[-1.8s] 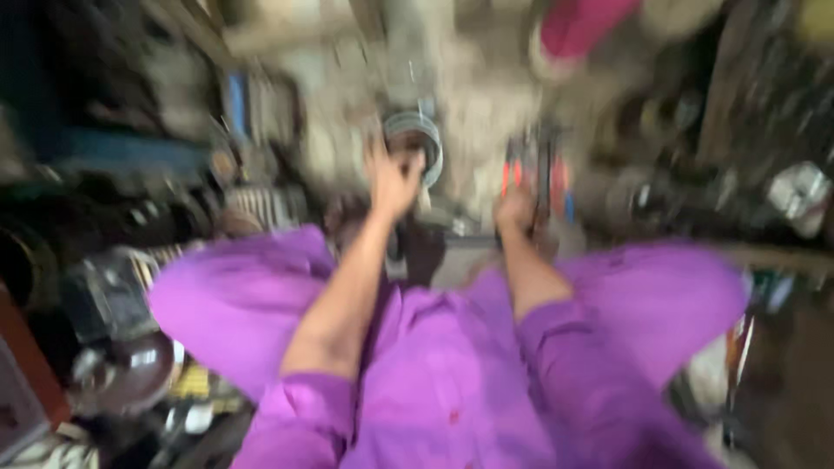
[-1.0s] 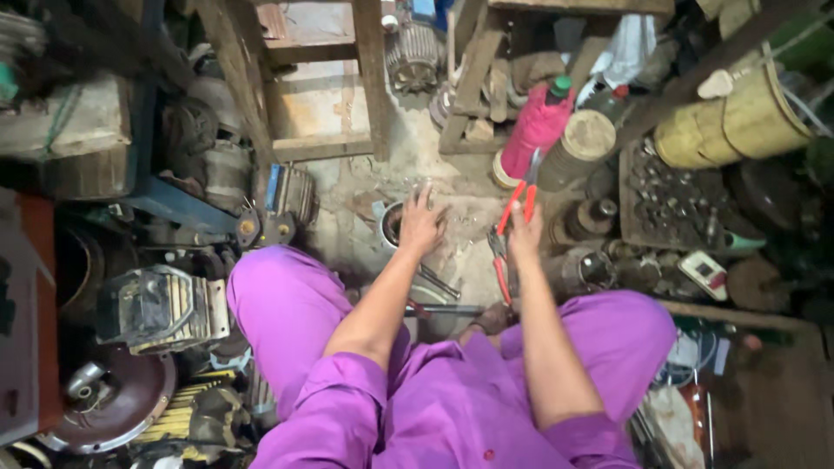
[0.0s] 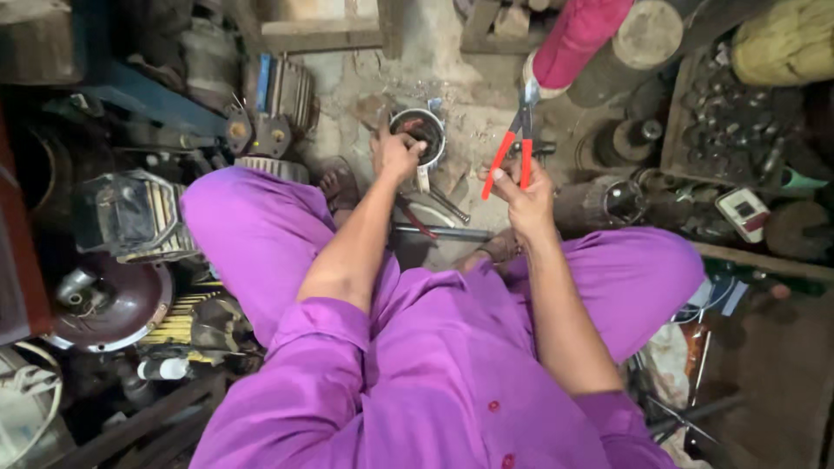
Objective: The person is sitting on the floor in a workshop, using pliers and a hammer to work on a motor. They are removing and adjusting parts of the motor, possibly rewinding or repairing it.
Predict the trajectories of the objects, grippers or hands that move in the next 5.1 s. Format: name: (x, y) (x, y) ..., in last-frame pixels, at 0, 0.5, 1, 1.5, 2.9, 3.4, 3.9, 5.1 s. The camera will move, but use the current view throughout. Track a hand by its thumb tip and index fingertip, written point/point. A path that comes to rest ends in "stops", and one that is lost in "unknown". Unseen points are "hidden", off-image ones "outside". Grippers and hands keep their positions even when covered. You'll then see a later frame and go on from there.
red-handled cutting pliers: (519, 141) (458, 167) (458, 168) (447, 178) (433, 183) (435, 176) (446, 174) (439, 182)
right hand: (497, 175)/(508, 170) (460, 204)/(453, 179) (455, 197)/(449, 173) (452, 215)/(439, 181) (448, 209)/(426, 185) (446, 200)/(428, 178) (464, 188)/(444, 184) (448, 182)/(434, 205)

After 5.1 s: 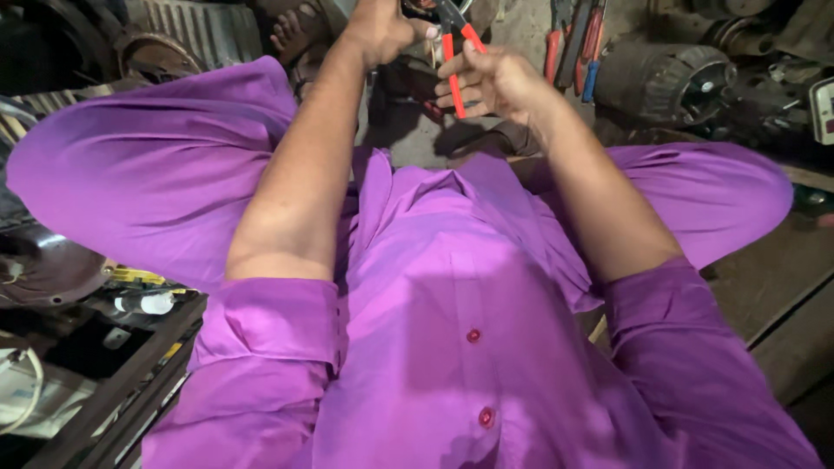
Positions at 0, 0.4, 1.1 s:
left hand: (437, 31)/outside (438, 28)/(413, 29) (442, 26)/(429, 8)
right hand: (469, 41)/(445, 73) (460, 40)/(445, 61) (476, 44)/(461, 64)

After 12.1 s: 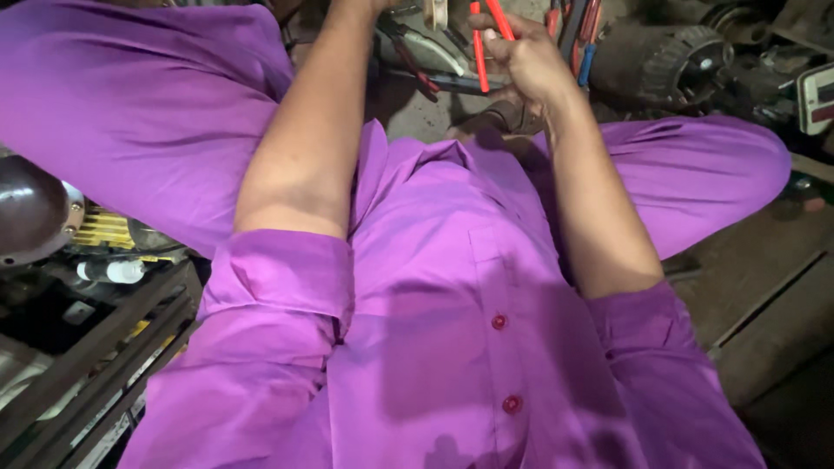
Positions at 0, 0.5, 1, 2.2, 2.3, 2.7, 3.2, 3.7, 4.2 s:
red-handled cutting pliers: (487, 23) (478, 23) (467, 10) (455, 9) outside (462, 10) (465, 17) (458, 12) (465, 14)
right hand: (485, 33)/(472, 20) (481, 40)/(467, 25) (471, 30)/(458, 19) (457, 25)/(457, 30) (463, 35)/(470, 24) (476, 15)/(459, 39) (466, 21)/(455, 47) (466, 9)/(462, 40) (471, 22)/(461, 39)

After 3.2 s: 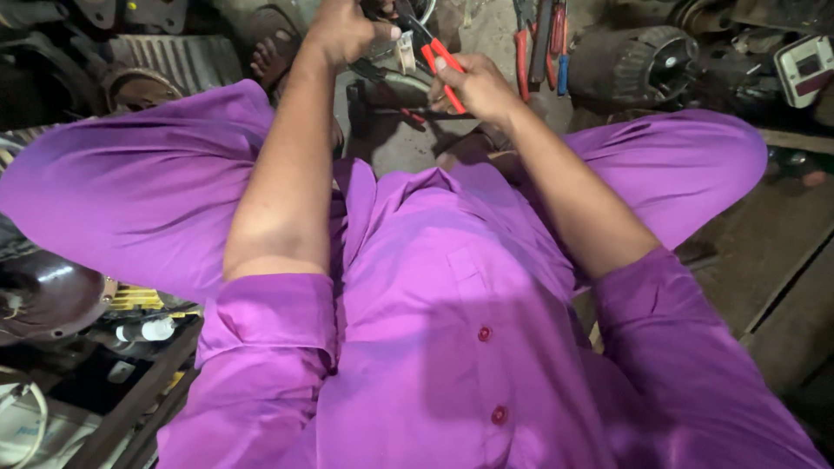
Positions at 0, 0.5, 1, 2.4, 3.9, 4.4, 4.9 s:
red-handled cutting pliers: (434, 52) (425, 49) (434, 49) (441, 32) (491, 49) (492, 43) (477, 26)
left hand: (404, 32)/(395, 7) (402, 32)/(392, 17) (406, 32)/(402, 11) (410, 26)/(401, 30) (391, 17)/(368, 14) unknown
right hand: (435, 56)/(430, 80) (432, 46)/(433, 73) (440, 56)/(434, 72) (437, 61)/(449, 48) (458, 91)/(485, 88) (454, 77)/(477, 68) (446, 81)/(464, 70)

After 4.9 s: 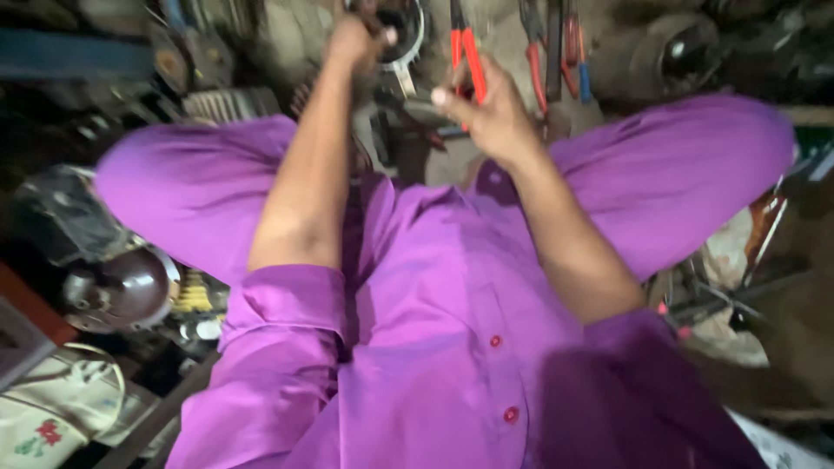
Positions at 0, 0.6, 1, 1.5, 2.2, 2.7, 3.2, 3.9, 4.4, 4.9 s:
red-handled cutting pliers: (464, 44) (448, 31) (441, 44) (441, 57) (439, 62) (434, 69) (448, 75) (439, 74) (435, 67) outside
left hand: (398, 34)/outside (412, 33)/(398, 30) (399, 1)/outside (415, 26)/outside (420, 66)/(410, 31) (421, 66)/(406, 34) (418, 58)/(403, 28) (416, 71)/(398, 31) (413, 67)/(399, 37) (403, 64)/(402, 36)
right hand: (439, 98)/(458, 87) (426, 79)/(444, 72) (425, 82)/(437, 75) (443, 95)/(434, 77) (454, 97)/(433, 73) (444, 74)/(446, 98) (446, 81)/(447, 101) (445, 80)/(445, 99) (439, 71)/(438, 92) (397, 38)/outside

